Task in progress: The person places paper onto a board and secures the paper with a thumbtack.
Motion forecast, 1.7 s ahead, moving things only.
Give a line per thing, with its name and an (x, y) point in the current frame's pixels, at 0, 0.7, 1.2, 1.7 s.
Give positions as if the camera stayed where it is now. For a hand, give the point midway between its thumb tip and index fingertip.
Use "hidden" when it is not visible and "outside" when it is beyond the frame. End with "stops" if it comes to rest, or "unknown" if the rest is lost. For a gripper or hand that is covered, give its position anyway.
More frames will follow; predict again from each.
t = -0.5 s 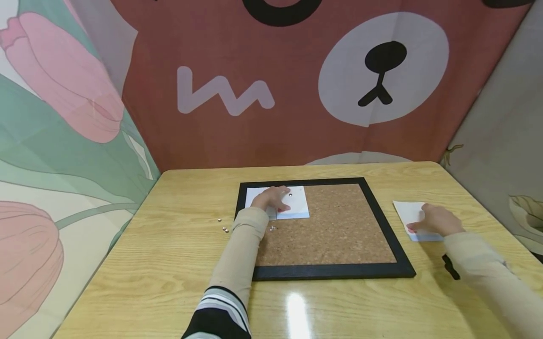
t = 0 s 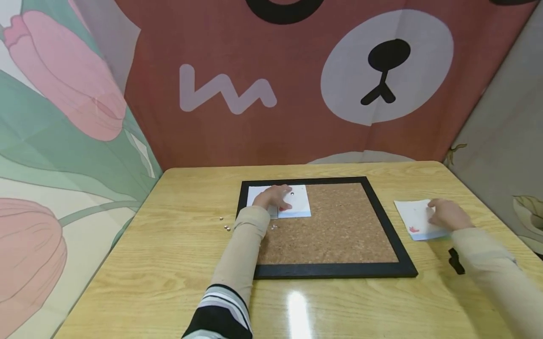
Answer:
white note paper with pink motif: (419, 215) (419, 208) (400, 201) hidden

